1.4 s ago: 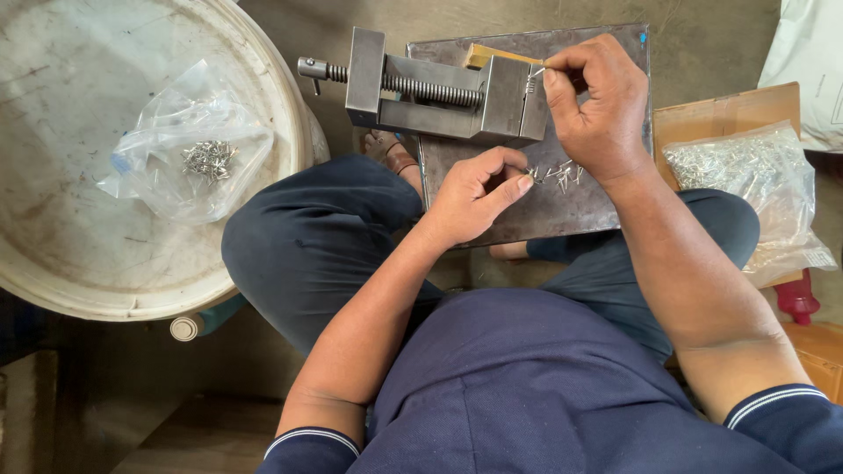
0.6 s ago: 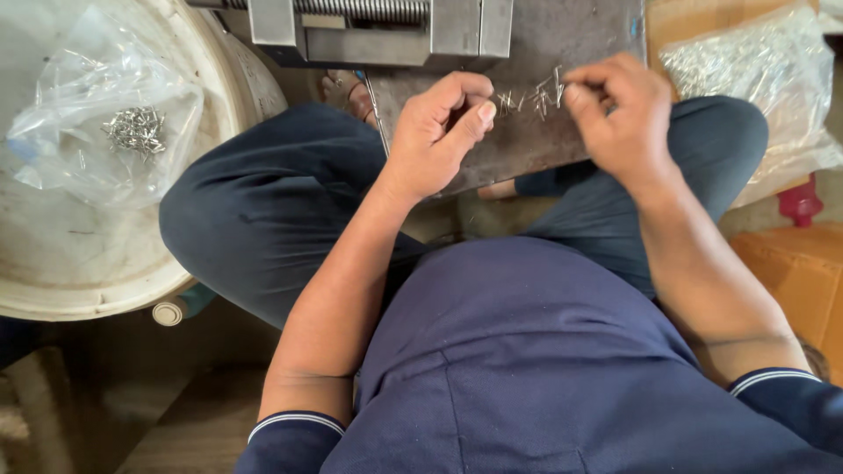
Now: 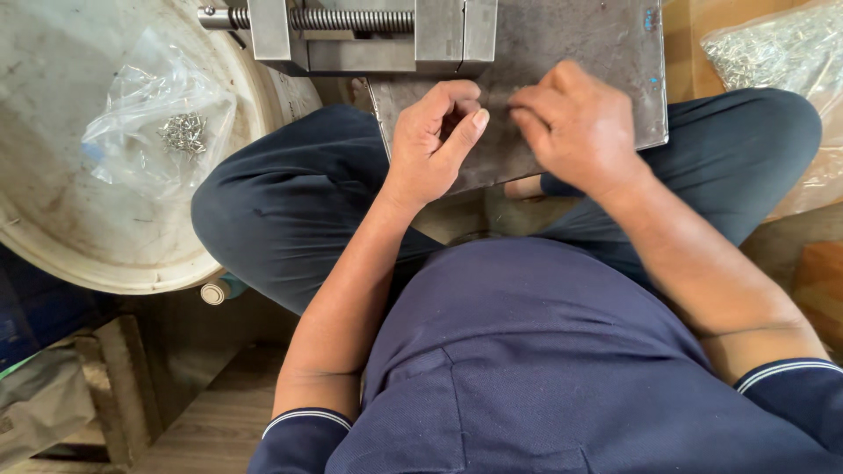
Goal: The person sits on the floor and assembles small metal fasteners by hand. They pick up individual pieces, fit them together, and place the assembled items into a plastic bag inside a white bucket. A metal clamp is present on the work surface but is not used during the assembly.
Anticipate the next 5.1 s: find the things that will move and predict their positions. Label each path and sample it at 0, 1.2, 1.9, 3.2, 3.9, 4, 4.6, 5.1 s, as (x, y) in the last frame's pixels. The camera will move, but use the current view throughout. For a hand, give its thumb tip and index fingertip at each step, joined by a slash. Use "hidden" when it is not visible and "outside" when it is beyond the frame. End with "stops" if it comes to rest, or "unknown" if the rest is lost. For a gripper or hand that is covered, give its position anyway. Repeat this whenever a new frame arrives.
small silver metal pin: hidden (541, 105) (510, 91) hidden hidden hidden hidden hidden
small silver metal pin: hidden hidden hidden hidden (503, 127) (503, 120) (493, 16) (489, 27)
left hand: (483, 117)/(478, 101) (500, 132)/(495, 96) (490, 135)/(494, 126) (492, 127)/(485, 111) (489, 130)/(489, 139) (486, 130)/(488, 141) (500, 144)/(495, 133) (501, 143)/(494, 131)
right hand: (516, 111)/(518, 102) (551, 107)/(552, 106) (517, 90)/(521, 82) (547, 96)/(551, 94) (504, 134)/(512, 124) (505, 123)/(513, 114) (500, 13)/(512, 12) (538, 30)/(533, 20)

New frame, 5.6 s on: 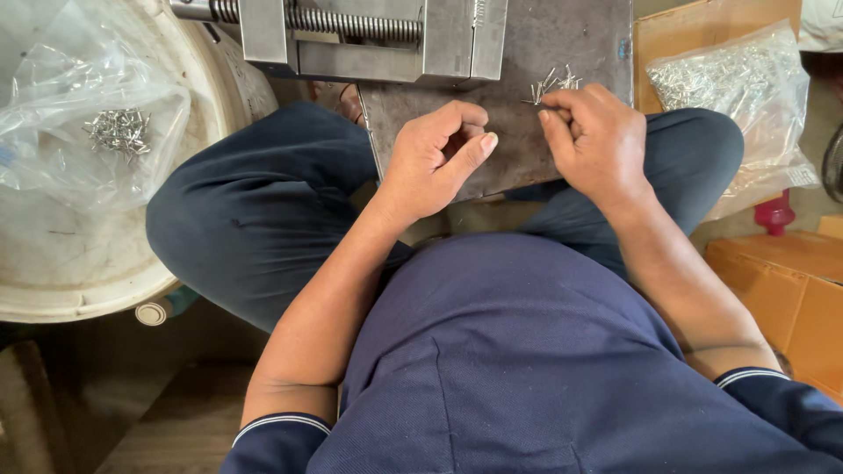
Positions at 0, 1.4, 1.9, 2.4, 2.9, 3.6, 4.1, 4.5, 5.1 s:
small silver metal pin: hidden hidden hidden hidden hidden hidden hidden (547, 145) (534, 159)
left hand: (492, 140)/(484, 128) (495, 176)/(493, 166) (477, 156)/(475, 153) (485, 155)/(482, 150) (498, 167)/(491, 161) (425, 186)/(411, 175) (492, 168)/(481, 157) (451, 155)/(443, 141) (509, 182)/(498, 165)
right hand: (546, 113)/(549, 102) (505, 167)/(498, 162) (481, 238)/(479, 202) (509, 222)/(511, 151) (564, 183)/(568, 169) (563, 194)/(577, 156) (601, 126)/(590, 118) (565, 142)/(565, 134) (548, 156)/(562, 156)

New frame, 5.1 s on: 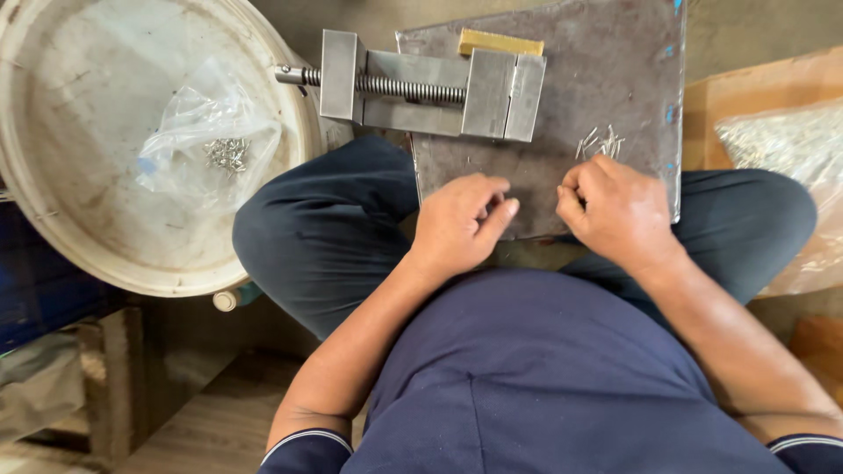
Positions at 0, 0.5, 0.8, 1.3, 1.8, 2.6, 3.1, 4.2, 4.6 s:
small silver metal pin: (542, 190) (531, 199) (519, 198) (509, 91) (505, 94) hidden hidden hidden hidden
small silver metal pin: (470, 159) (470, 159) (470, 159) (470, 159) (470, 159) (470, 159) (468, 175) (512, 215) (520, 100)
left hand: (513, 206)/(505, 191) (529, 213)/(518, 205) (507, 194)/(513, 213) (456, 163)/(448, 169) (457, 161)/(451, 167) (385, 131)/(415, 139) (391, 130)/(416, 137) (505, 221)/(495, 232) (499, 199)/(499, 190)
right hand: (559, 188)/(573, 189) (541, 187)/(545, 191) (521, 203)/(527, 193) (522, 89)/(529, 91) (527, 93)/(522, 87) (470, 172)/(469, 166) (475, 180)/(474, 169) (521, 214)/(523, 206) (527, 102)/(542, 98)

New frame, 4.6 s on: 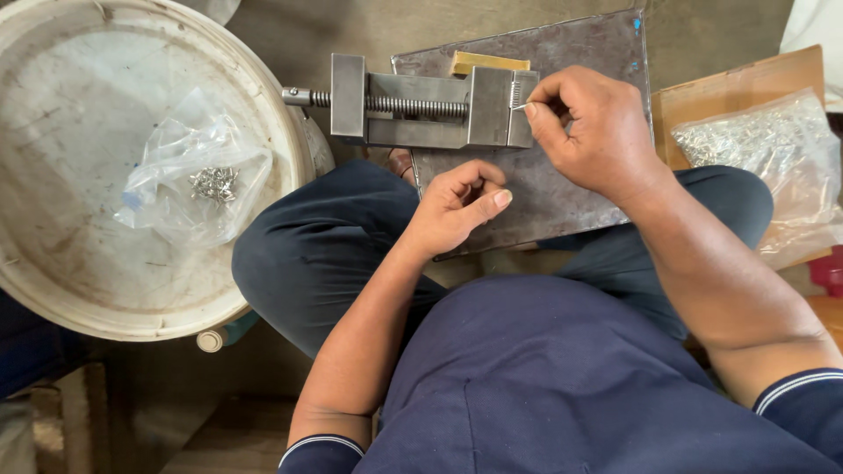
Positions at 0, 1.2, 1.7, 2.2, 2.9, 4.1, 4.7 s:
small silver metal pin: hidden hidden hidden (567, 164) (532, 175) (521, 77) (516, 81)
left hand: (505, 199)/(502, 192) (513, 207)/(507, 199) (504, 198)/(499, 190) (515, 201)/(507, 195) (524, 187)/(526, 190) (528, 189)/(524, 186) (532, 192)/(530, 183)
right hand: (528, 108)/(540, 104) (523, 96)/(537, 96) (602, 115)/(602, 110) (569, 154)/(575, 155) (542, 173)/(541, 168) (534, 77)/(538, 74) (534, 80)/(530, 75)

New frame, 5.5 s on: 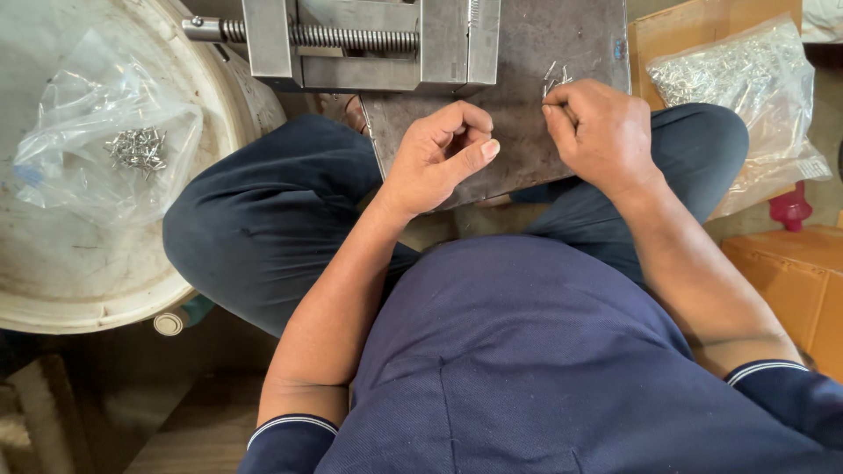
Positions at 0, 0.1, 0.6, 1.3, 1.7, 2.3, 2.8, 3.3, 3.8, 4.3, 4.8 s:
small silver metal pin: hidden (529, 119) (490, 129) (480, 37) hidden hidden hidden hidden hidden hidden hidden
small silver metal pin: hidden hidden hidden hidden hidden (553, 105) (550, 119) (494, 144) (484, 56) (472, 41) hidden
left hand: (494, 148)/(490, 136) (492, 144)/(492, 122) (477, 130)/(481, 149) (498, 147)/(493, 142) (490, 146)/(487, 136) (486, 146)/(481, 143) (491, 149)/(487, 142) (492, 152)/(495, 155) (492, 149)/(494, 135) (498, 158)/(495, 136) (483, 157)/(481, 142)
right hand: (547, 108)/(554, 106) (537, 120)/(539, 120) (491, 136)/(498, 125) (491, 37)/(497, 34) (572, 55)/(575, 50) (556, 113)/(559, 103) (554, 112)/(560, 105) (503, 141)/(508, 132) (503, 59)/(507, 54) (491, 40)/(486, 34) (580, 84)/(581, 76)

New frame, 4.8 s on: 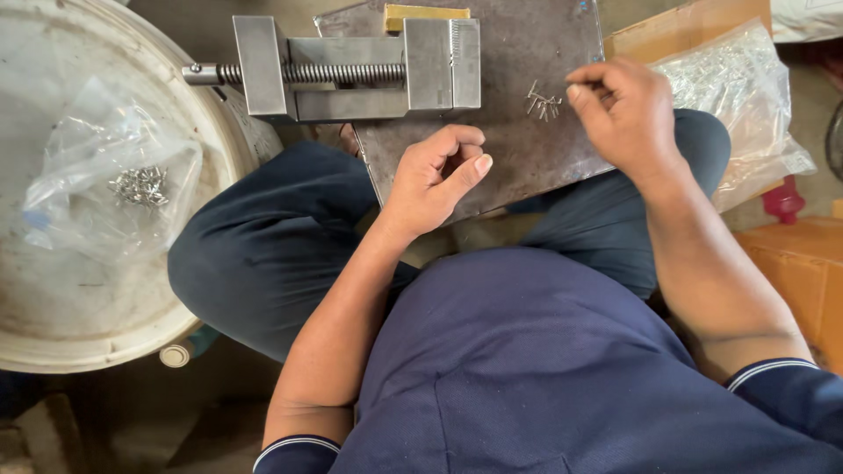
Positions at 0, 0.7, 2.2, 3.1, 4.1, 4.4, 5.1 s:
small silver metal pin: hidden hidden (515, 119) (494, 86) (471, 44) (473, 42) (471, 58)
left hand: (486, 163)/(483, 149) (498, 172)/(493, 157) (501, 150)/(495, 127) (483, 136)/(489, 137) (497, 150)/(496, 139) (501, 150)/(499, 139) (497, 142)/(496, 128)
right hand: (577, 88)/(577, 81) (544, 100)/(550, 95) (528, 105)/(540, 108) (508, 78)/(516, 75) (479, 41)/(491, 41) (482, 38)/(495, 39) (485, 63)/(486, 54)

